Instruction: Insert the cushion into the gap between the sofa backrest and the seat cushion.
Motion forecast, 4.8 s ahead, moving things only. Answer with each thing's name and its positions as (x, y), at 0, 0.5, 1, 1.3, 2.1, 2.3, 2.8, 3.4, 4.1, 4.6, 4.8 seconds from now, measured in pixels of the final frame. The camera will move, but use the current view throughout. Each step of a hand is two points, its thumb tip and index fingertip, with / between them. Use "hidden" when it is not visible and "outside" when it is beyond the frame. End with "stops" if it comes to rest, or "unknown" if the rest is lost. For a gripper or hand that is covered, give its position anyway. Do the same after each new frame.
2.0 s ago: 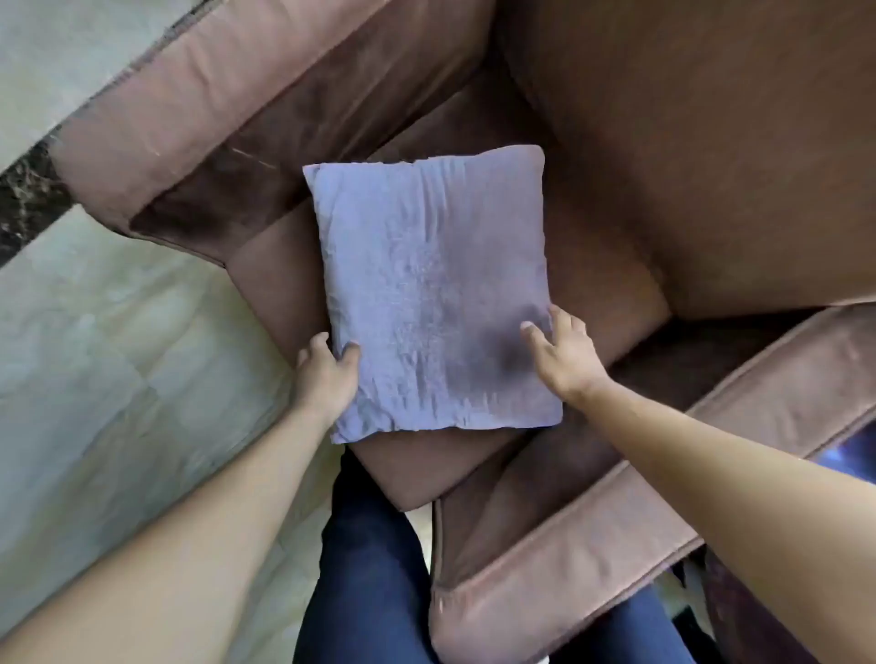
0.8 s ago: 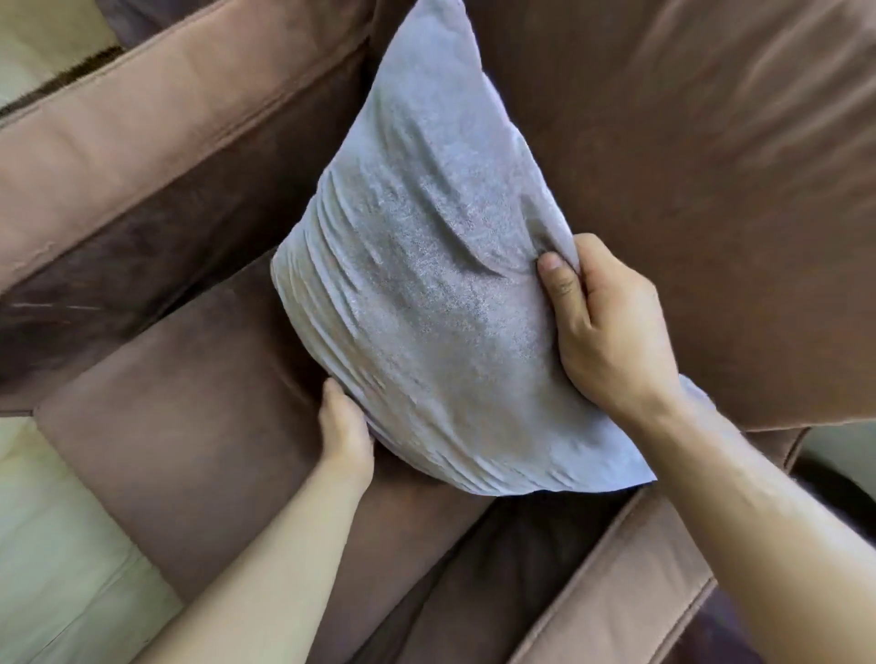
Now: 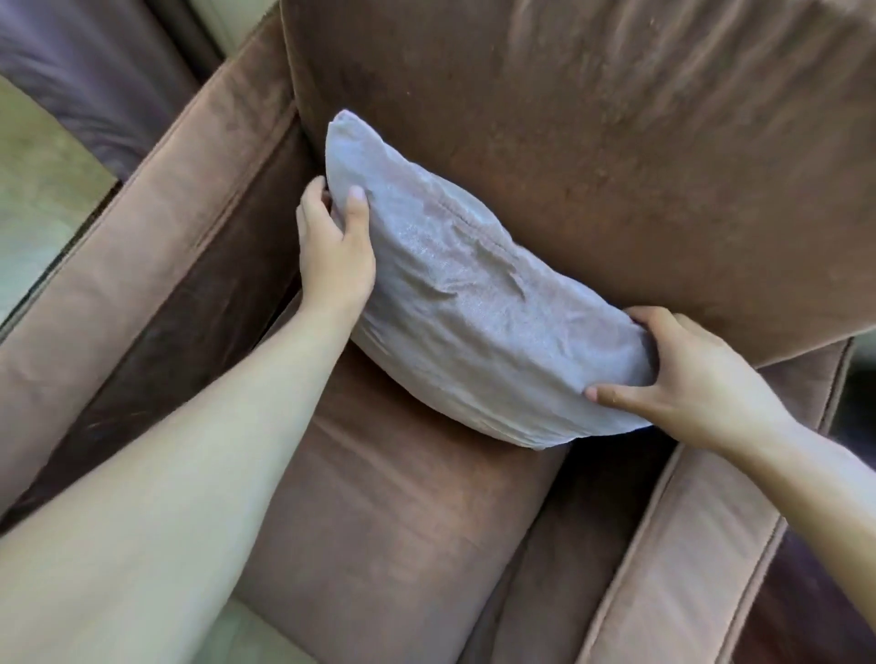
gray velvet cushion: (476, 304) (466, 305) (475, 315) (480, 320) (507, 314) (513, 319) (507, 308) (511, 306) (512, 303) (521, 312) (518, 312)
left hand: (357, 186)/(339, 183) (314, 149)/(307, 174) (322, 156)/(346, 114) (389, 198)/(399, 202) (408, 200)/(425, 188) (589, 278)/(584, 276) (675, 345)/(667, 333) (682, 354)/(675, 340) (689, 363)/(684, 353) (659, 349)/(620, 321) (558, 283)/(525, 256)
right hand: (584, 389)/(617, 320) (613, 357)/(623, 329) (498, 245)/(497, 234) (481, 225)/(472, 230) (709, 357)/(708, 342) (720, 374)/(720, 357) (698, 359)/(700, 352) (694, 355)/(702, 358) (698, 368)/(713, 375) (731, 363)/(716, 354) (734, 353)/(721, 349)

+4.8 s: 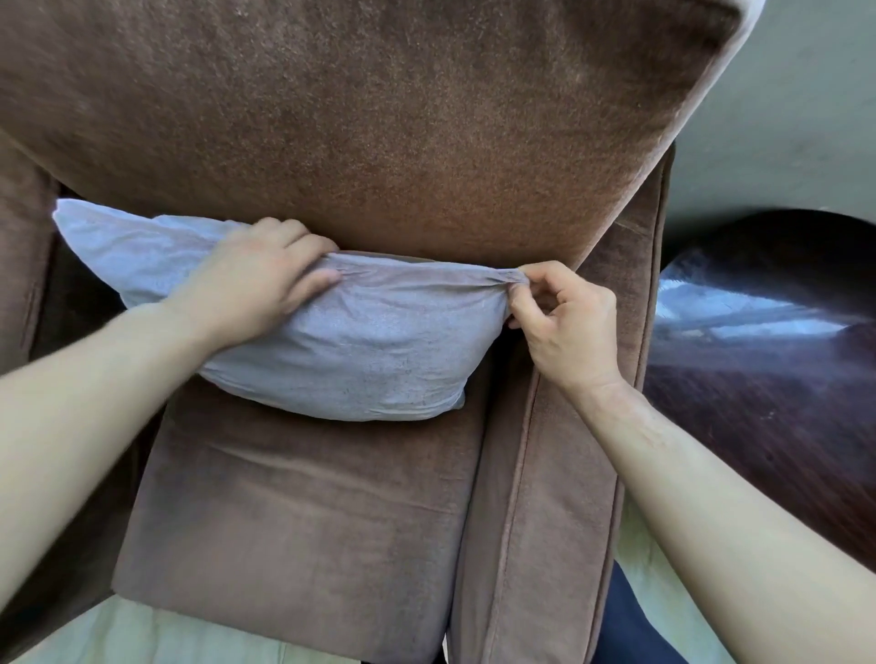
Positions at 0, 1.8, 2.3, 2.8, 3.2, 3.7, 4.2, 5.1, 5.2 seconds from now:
gray velvet cushion: (312, 315) (309, 302) (347, 302) (395, 303) (394, 317) (427, 266) (408, 253) (370, 270) (373, 271)
left hand: (341, 274)/(323, 251) (492, 296)/(477, 279) unknown
right hand: (519, 280)/(508, 280) (450, 387)/(458, 371) unknown

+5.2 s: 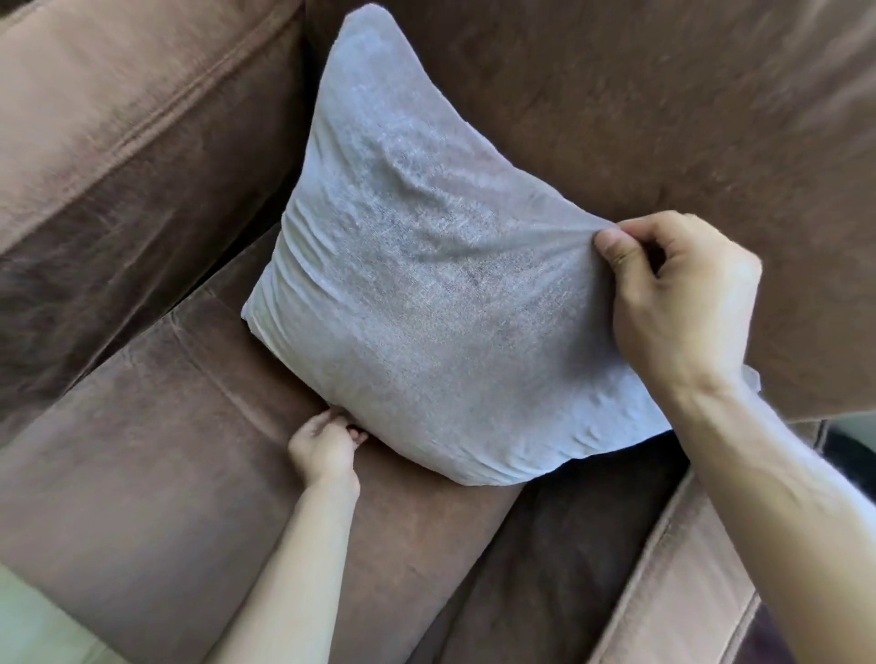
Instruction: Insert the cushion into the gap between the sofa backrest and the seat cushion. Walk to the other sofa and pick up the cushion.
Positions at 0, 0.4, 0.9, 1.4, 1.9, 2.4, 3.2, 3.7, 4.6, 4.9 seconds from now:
gray velvet cushion: (458, 288) (460, 294) (464, 300) (444, 300) (420, 290) (420, 290) (420, 290) hidden hidden hidden
left hand: (351, 424)/(352, 408) (360, 300)/(312, 255) (382, 144)/(339, 101) (318, 58)/(286, 60) (442, 257)/(393, 177) outside outside outside outside outside
right hand: (612, 227)/(603, 238) (365, 343)/(369, 268) (504, 356)/(517, 276) (600, 415)/(632, 335) (667, 478)/(693, 397) outside/(756, 625) outside outside outside outside

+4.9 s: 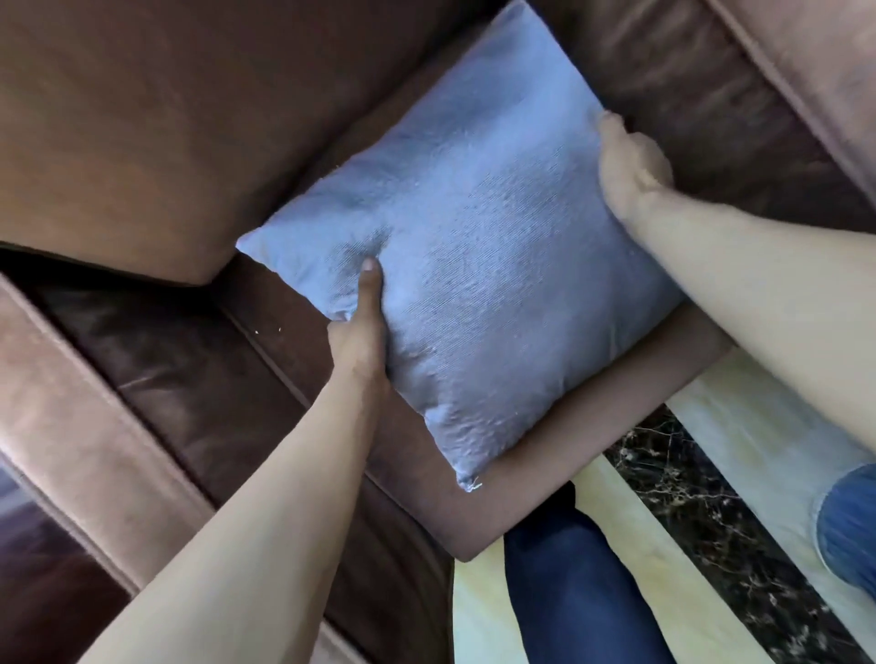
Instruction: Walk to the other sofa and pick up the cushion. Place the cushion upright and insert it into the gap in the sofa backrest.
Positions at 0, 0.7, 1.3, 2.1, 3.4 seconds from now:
gray velvet cushion: (479, 246) (292, 80) (245, 55) (217, 3) (246, 52)
left hand: (375, 252)/(370, 286) (200, 318)/(184, 276) (100, 296)/(52, 200) outside outside
right hand: (605, 113)/(607, 159) outside outside outside/(70, 68) outside

